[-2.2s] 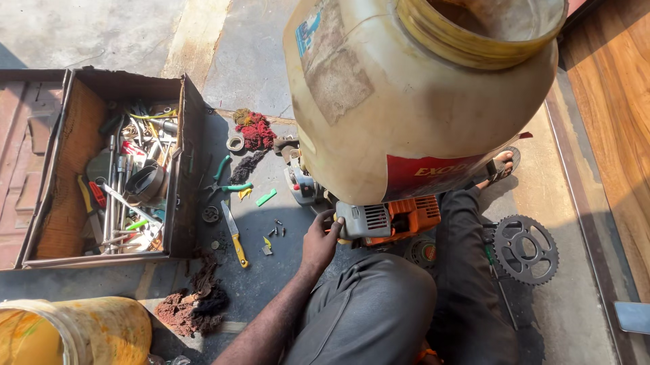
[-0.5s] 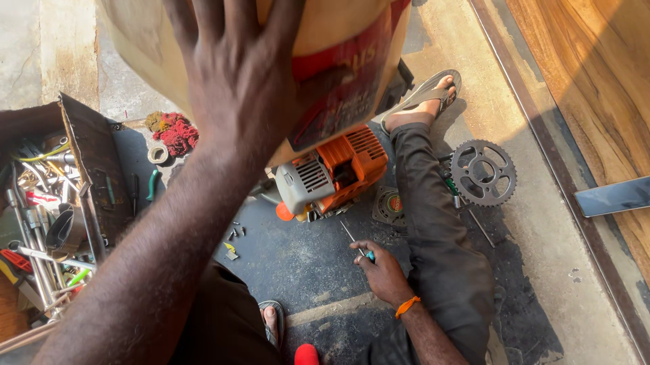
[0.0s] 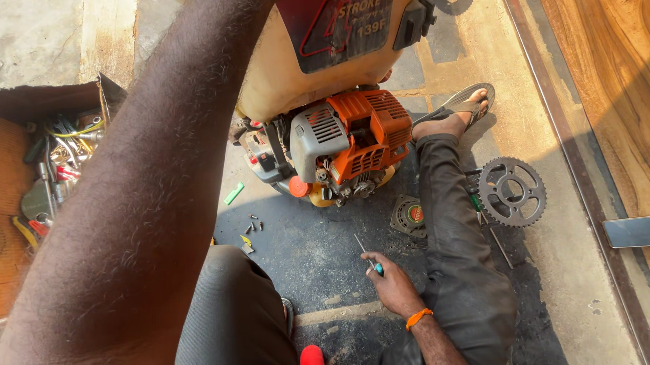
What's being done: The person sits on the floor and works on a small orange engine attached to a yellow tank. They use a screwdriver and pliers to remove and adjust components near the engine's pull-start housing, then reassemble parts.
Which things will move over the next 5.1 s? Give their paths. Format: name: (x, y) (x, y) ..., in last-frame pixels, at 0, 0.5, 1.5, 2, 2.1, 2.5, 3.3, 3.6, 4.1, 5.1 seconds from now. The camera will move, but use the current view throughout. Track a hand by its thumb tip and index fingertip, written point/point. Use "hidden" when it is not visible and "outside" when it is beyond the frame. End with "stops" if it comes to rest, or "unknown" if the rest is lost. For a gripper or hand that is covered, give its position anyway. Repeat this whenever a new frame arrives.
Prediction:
teal T-handle screwdriver: (373, 261) (362, 242) (366, 245) stops
right hand: (370, 273)/(365, 259) (351, 259)/(364, 245) (375, 261)/(380, 250) (372, 259)/(377, 249) (373, 259)/(377, 249) (372, 260)/(376, 250) (367, 262)/(371, 250) (364, 262)/(369, 249) (348, 258)/(357, 245) (458, 343)/(453, 349)

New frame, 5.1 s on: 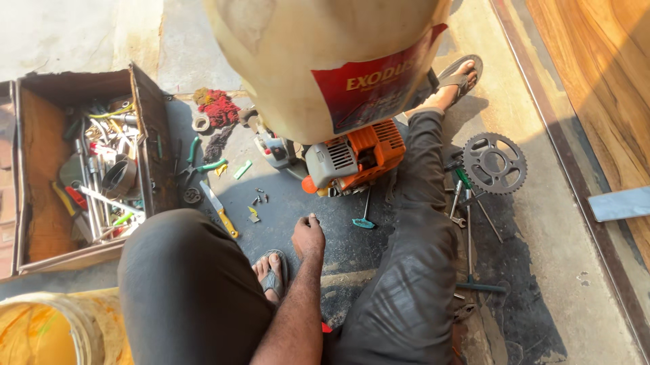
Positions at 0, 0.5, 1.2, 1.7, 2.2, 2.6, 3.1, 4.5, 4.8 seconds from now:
pink-handled pliers: (463, 312) (577, 294) (328, 224) (333, 221) (333, 223) (343, 221) (358, 249) (372, 232) (372, 232)
left hand: (310, 208)/(310, 217) (315, 189)/(318, 199) (307, 183)/(315, 191) (308, 187)/(314, 196) (307, 189)/(312, 197) (310, 190)/(315, 198) (320, 183)/(323, 194) (330, 186)/(331, 197) (333, 201)/(320, 188)
right hand: (450, 312)/(446, 320) (557, 276)/(534, 268) (327, 234)/(322, 237) (330, 226)/(324, 228) (330, 222)/(324, 233) (337, 219)/(341, 238) (354, 260)/(360, 255) (333, 248)/(342, 239) (333, 250)/(342, 241)

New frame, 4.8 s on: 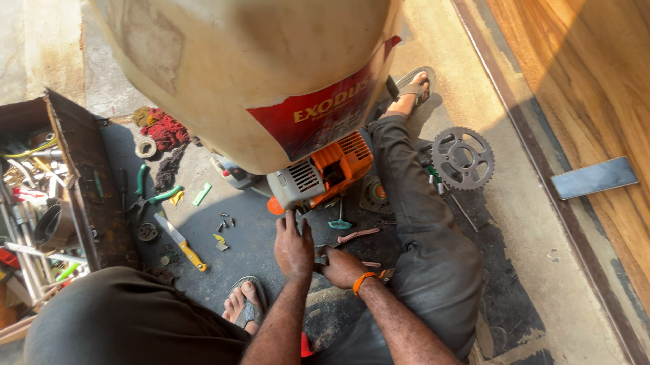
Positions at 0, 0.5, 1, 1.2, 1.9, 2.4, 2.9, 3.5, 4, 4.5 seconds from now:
left hand: (304, 219)/(289, 207) (295, 207)/(292, 211) (297, 205)/(288, 207) (299, 207)/(288, 207) (303, 210)/(290, 204) (294, 209)/(287, 213) (294, 202)/(302, 213) (302, 210)/(292, 212) (292, 199)/(306, 212) (301, 208)/(292, 210)

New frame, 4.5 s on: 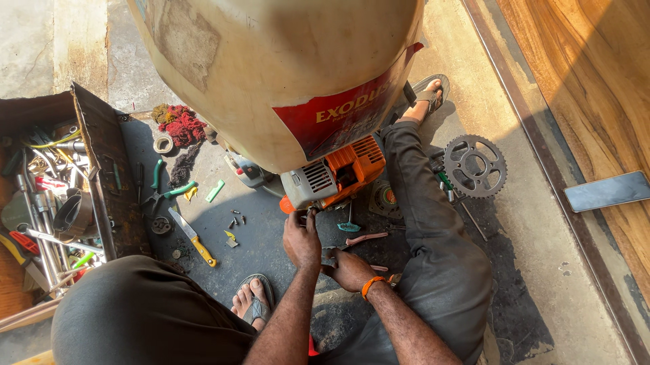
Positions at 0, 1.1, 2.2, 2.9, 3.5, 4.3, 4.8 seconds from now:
small metal engine fitting: (329, 260) (332, 257) (438, 214) (431, 208) (429, 210) (433, 214) outside
long thin bolt: hidden (311, 222) (419, 210) (414, 204) (412, 205) (414, 207) hidden
left hand: (312, 209)/(303, 210) (294, 214)/(304, 223) (402, 208)/(401, 218) (406, 203)/(398, 210) (403, 204)/(395, 212) (397, 203)/(389, 212) (374, 223)/(366, 232)
right hand: (321, 269)/(329, 255) (322, 264)/(332, 253) (429, 227)/(438, 202) (426, 220)/(431, 197) (424, 221)/(431, 199) (422, 225)/(431, 205) outside

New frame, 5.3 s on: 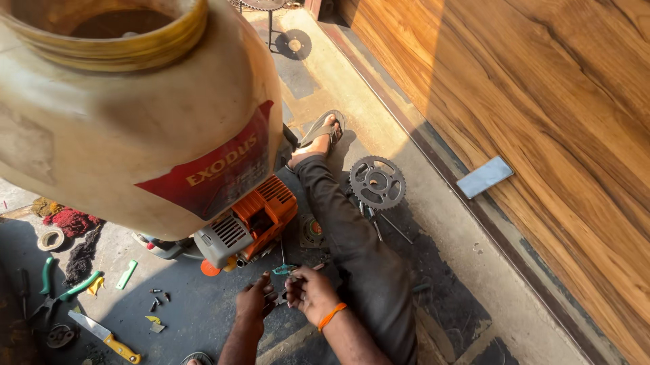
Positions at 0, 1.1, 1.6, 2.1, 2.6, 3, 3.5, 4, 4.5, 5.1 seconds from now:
small metal engine fitting: (295, 282) (290, 274) (293, 268) (290, 276) (287, 278) (283, 280) (280, 283) stops
long thin bolt: hidden (279, 283) (253, 272) (229, 268) (231, 272) (232, 270) hidden hidden hidden hidden
left hand: (268, 271)/(269, 279) (275, 270)/(287, 277) (245, 273)/(246, 276) (225, 273)/(219, 282) (234, 267)/(230, 266) (234, 266)/(233, 270) (236, 269)/(231, 266) (234, 262)/(231, 265) (238, 268)/(223, 266) (233, 267)/(234, 258)
right hand: (296, 264)/(292, 270) (290, 267)/(286, 267) (285, 270)/(285, 267) (279, 276)/(281, 278) (275, 278)/(279, 277) (270, 282)/(275, 280) (268, 287)/(273, 285) stops

